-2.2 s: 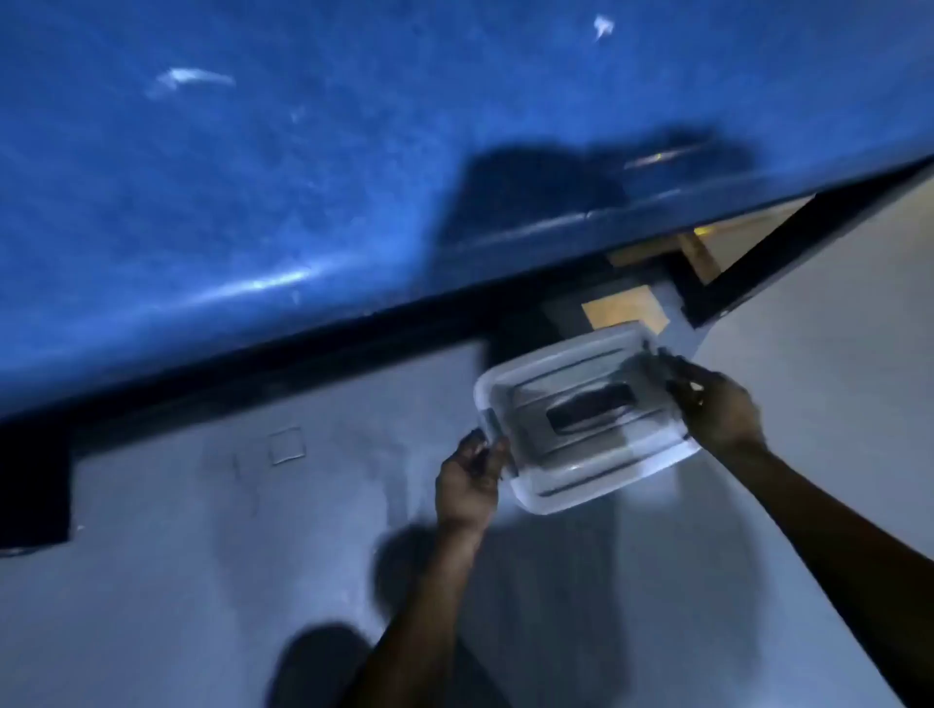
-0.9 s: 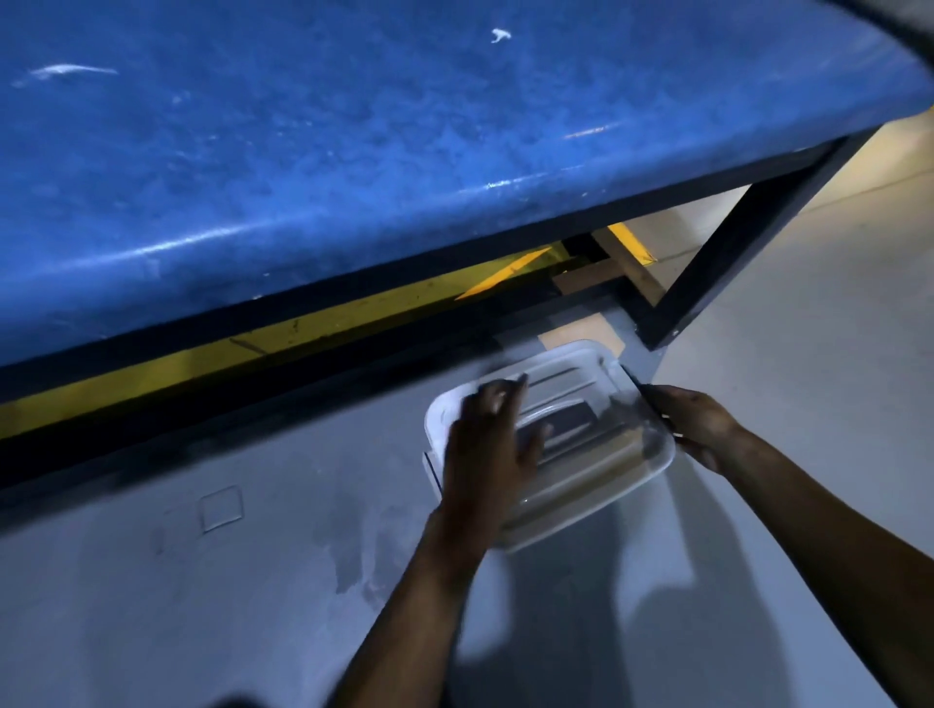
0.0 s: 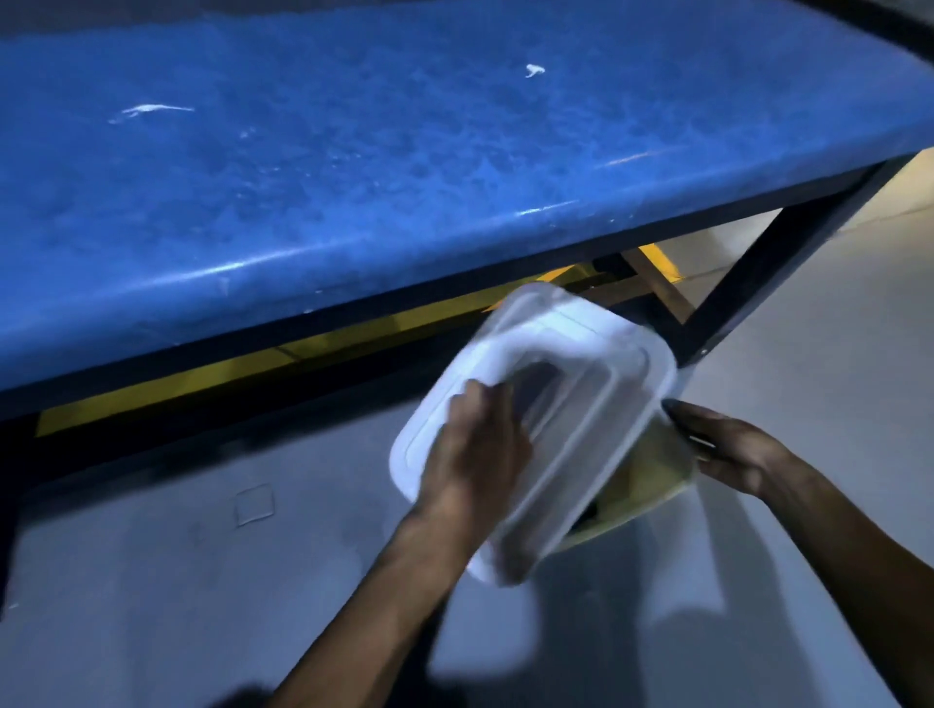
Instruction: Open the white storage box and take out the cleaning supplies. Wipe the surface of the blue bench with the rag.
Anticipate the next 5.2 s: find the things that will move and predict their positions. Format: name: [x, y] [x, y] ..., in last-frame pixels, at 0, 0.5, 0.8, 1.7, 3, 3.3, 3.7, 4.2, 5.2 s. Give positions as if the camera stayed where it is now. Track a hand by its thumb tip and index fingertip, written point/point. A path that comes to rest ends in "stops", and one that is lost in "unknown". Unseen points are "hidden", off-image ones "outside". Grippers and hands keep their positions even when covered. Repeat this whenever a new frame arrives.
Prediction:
white plastic box lid: [531, 423] [114, 625] [99, 673] [99, 652] stops
pink spray bottle: hidden [572, 450] [572, 450] [587, 428] [347, 456] [354, 468] [360, 462] stops
crumpled blue rag: hidden [536, 487] [536, 487] [505, 452] [133, 560] [143, 571] [161, 574] [161, 582] [162, 593]
smaller blue rag: hidden hidden hidden hidden [456, 509] [456, 509] [456, 509] [465, 475] [242, 524]
left hand: [517, 432]/[498, 420] [106, 640]/[94, 661] [137, 616]/[103, 630] [547, 471]/[547, 447] [125, 583]/[93, 548] [186, 573]/[143, 548] [179, 588]/[143, 561] [191, 592]/[136, 557] [188, 617]/[158, 574]
right hand: [683, 419]/[668, 408] [662, 402]/[652, 400] [670, 384]/[667, 375] [573, 406]/[579, 396] [320, 462]/[351, 444] [330, 485]/[357, 454] [502, 454]/[502, 422] [511, 461]/[500, 437] unknown

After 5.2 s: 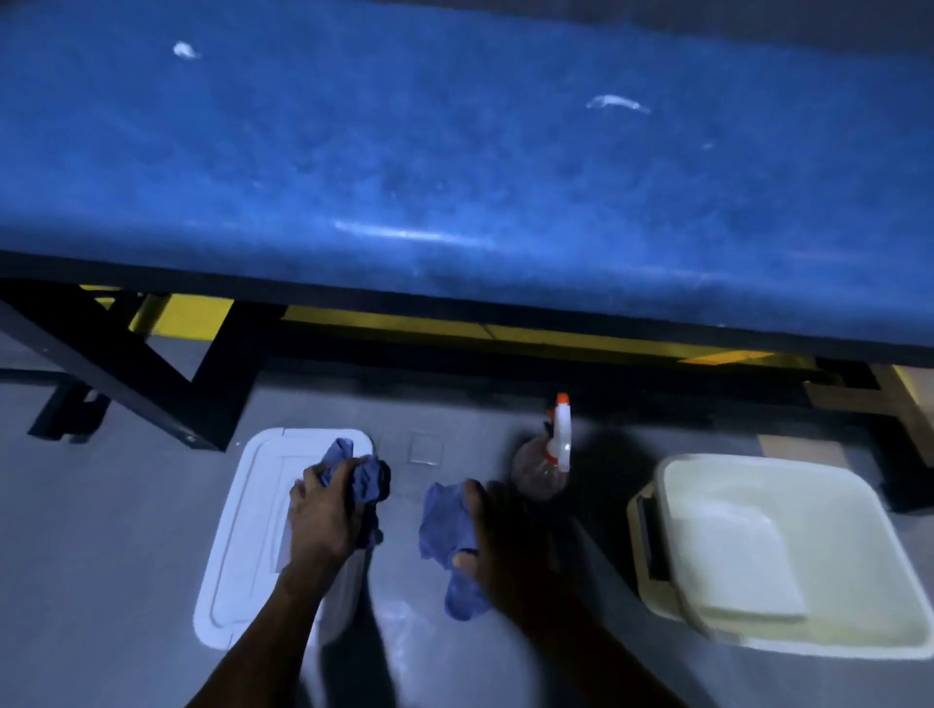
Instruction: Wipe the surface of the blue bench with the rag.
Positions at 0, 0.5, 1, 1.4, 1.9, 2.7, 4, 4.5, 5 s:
crumpled blue rag: [344, 486] [12, 312] [149, 40] [237, 94] [290, 85] [304, 51] [187, 74] [302, 82] [654, 75]
smaller blue rag: [519, 498] [451, 488] [451, 488] [451, 488] [451, 488] [451, 488] [451, 488] [451, 488] hidden
left hand: [372, 518]/[355, 470] [85, 332]/outside outside [223, 60]/[244, 57] [295, 71]/[316, 44] [327, 25]/[302, 3] [192, 52]/[197, 26] [310, 71]/[321, 45] [682, 52]/[662, 33]

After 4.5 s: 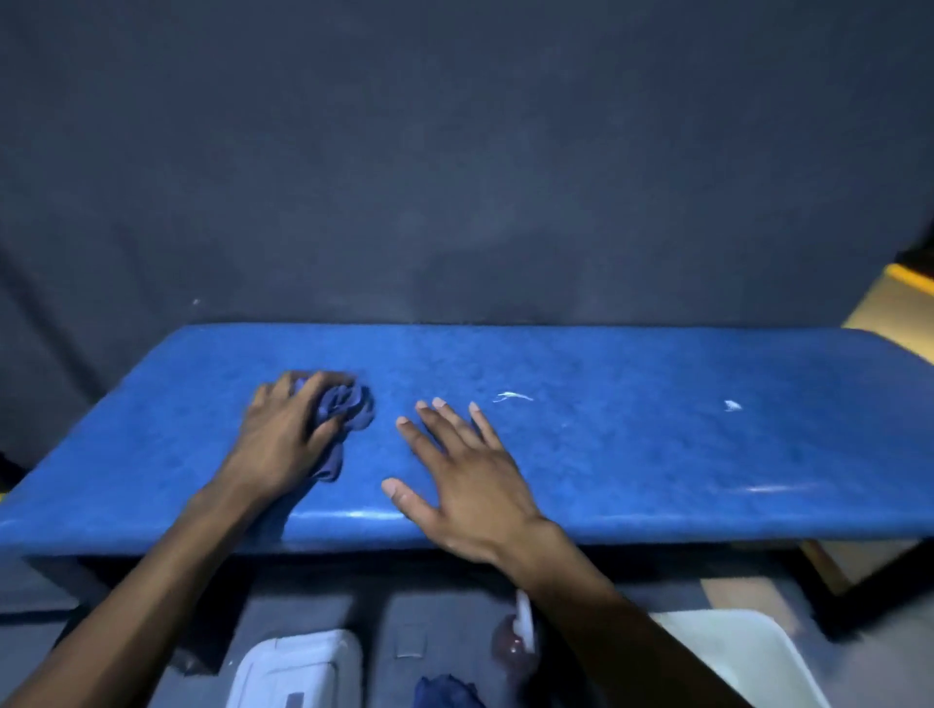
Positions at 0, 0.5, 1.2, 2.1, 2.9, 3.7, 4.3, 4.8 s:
crumpled blue rag: [333, 416] [534, 386] [527, 381] [538, 377] [500, 398] [477, 377] [733, 353] [762, 398]
left hand: [340, 417]/[342, 387] [544, 382]/[536, 358] [547, 386]/[538, 362] [571, 382]/[572, 350] [533, 407]/[530, 377] [525, 375]/[497, 340] [730, 372]/[746, 315] [777, 423]/[794, 390]
right hand: [393, 482]/[409, 421] [596, 458]/[600, 410] [601, 458]/[608, 409] [602, 457]/[606, 411] [598, 458]/[609, 410] [599, 459]/[607, 413] [826, 453]/[830, 422] [838, 461]/[840, 424]

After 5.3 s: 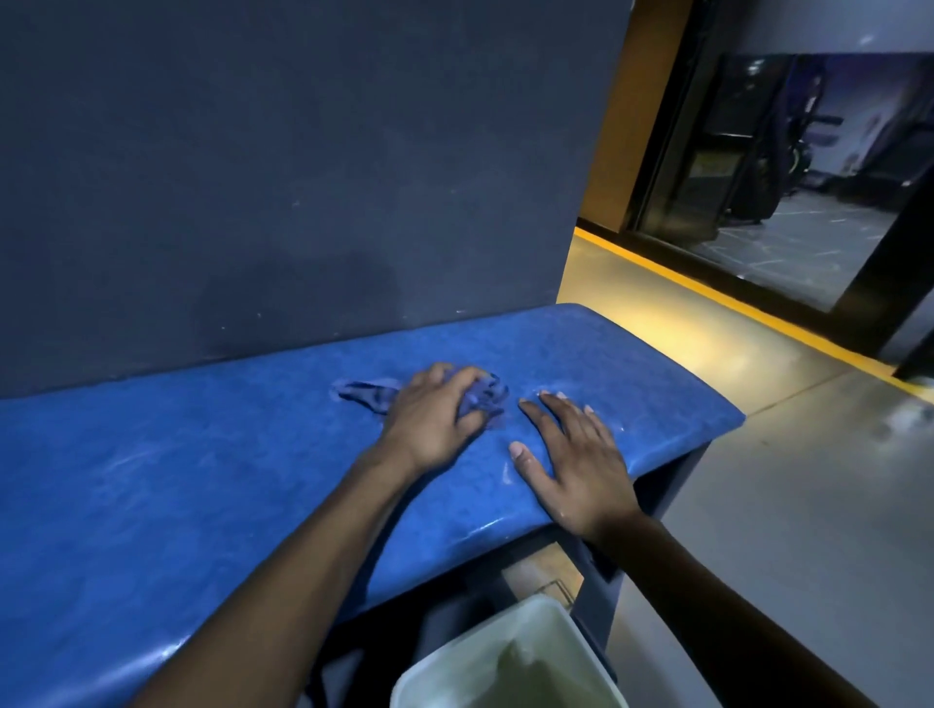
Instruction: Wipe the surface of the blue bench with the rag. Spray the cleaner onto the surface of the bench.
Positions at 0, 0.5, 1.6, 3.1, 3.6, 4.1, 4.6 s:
crumpled blue rag: [445, 397] [442, 387] [433, 430] outside outside outside outside
left hand: [484, 414]/[485, 383] [474, 402]/[480, 378] [429, 455]/[449, 409] outside outside outside/[286, 678] outside
right hand: [518, 444]/[528, 404] [525, 444]/[527, 406] [530, 445]/[528, 405] [226, 543]/[242, 464] [177, 578]/[196, 487] [187, 573]/[200, 495] [189, 580]/[206, 502]

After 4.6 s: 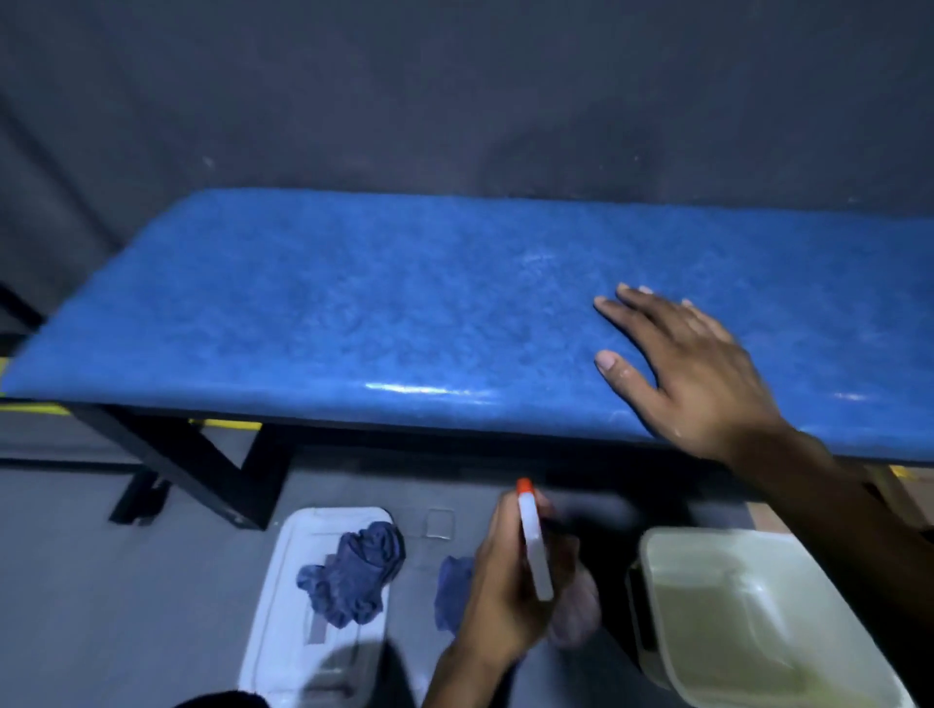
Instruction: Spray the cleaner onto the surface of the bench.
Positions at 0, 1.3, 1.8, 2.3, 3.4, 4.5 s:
pink spray bottle: [558, 584] [188, 437] [219, 473] [283, 491] [556, 492] [818, 517]
left hand: [577, 533]/[564, 527] [117, 281]/[165, 336] [195, 306]/[228, 351] [288, 301]/[320, 344] [601, 316]/[598, 371] outside/[915, 414]
right hand: [608, 355]/[607, 304] [350, 340]/[370, 286] [351, 339]/[371, 285] [431, 332]/[443, 286] [703, 356]/[704, 311] outside

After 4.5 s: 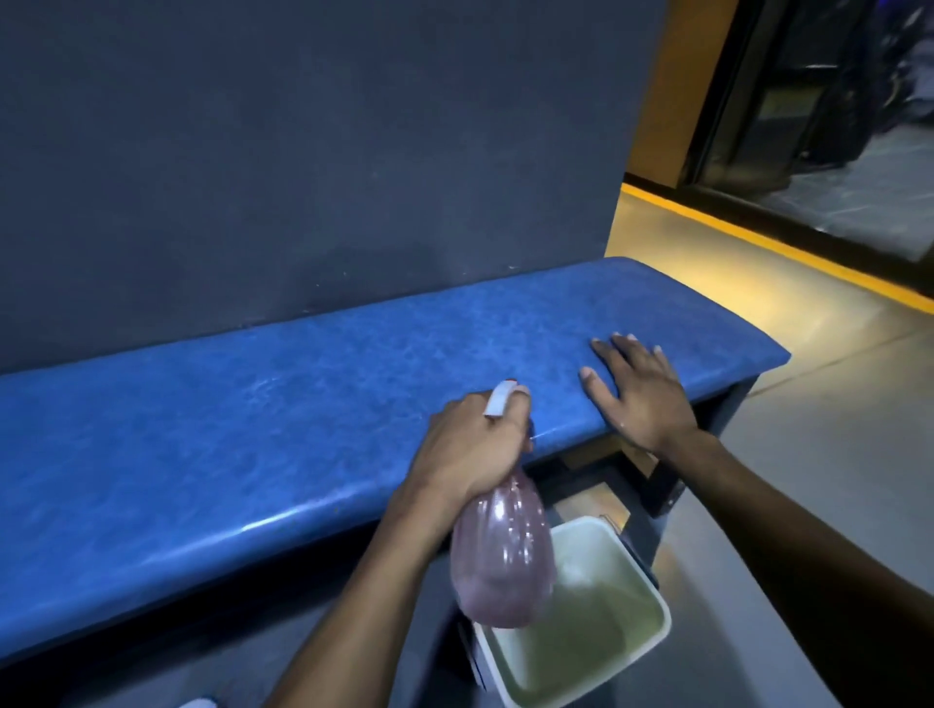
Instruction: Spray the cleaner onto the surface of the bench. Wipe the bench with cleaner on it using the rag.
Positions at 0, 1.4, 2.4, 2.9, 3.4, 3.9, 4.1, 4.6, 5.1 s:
pink spray bottle: [502, 526] [540, 511] outside [315, 665] [305, 661] stops
smaller blue rag: outside outside outside outside outside outside [332, 704] outside outside
left hand: [521, 386]/[525, 430] [560, 381]/[554, 414] [217, 641]/[221, 607] [321, 632]/[328, 609] outside outside outside/[313, 674] outside [26, 540]/[28, 484]
right hand: [591, 372]/[602, 348] [593, 372]/[602, 345] [328, 463]/[332, 406] [285, 486]/[288, 434] [286, 485]/[288, 432] [293, 488]/[292, 436] [289, 496]/[294, 442] [87, 547]/[119, 481] [101, 544]/[126, 484]

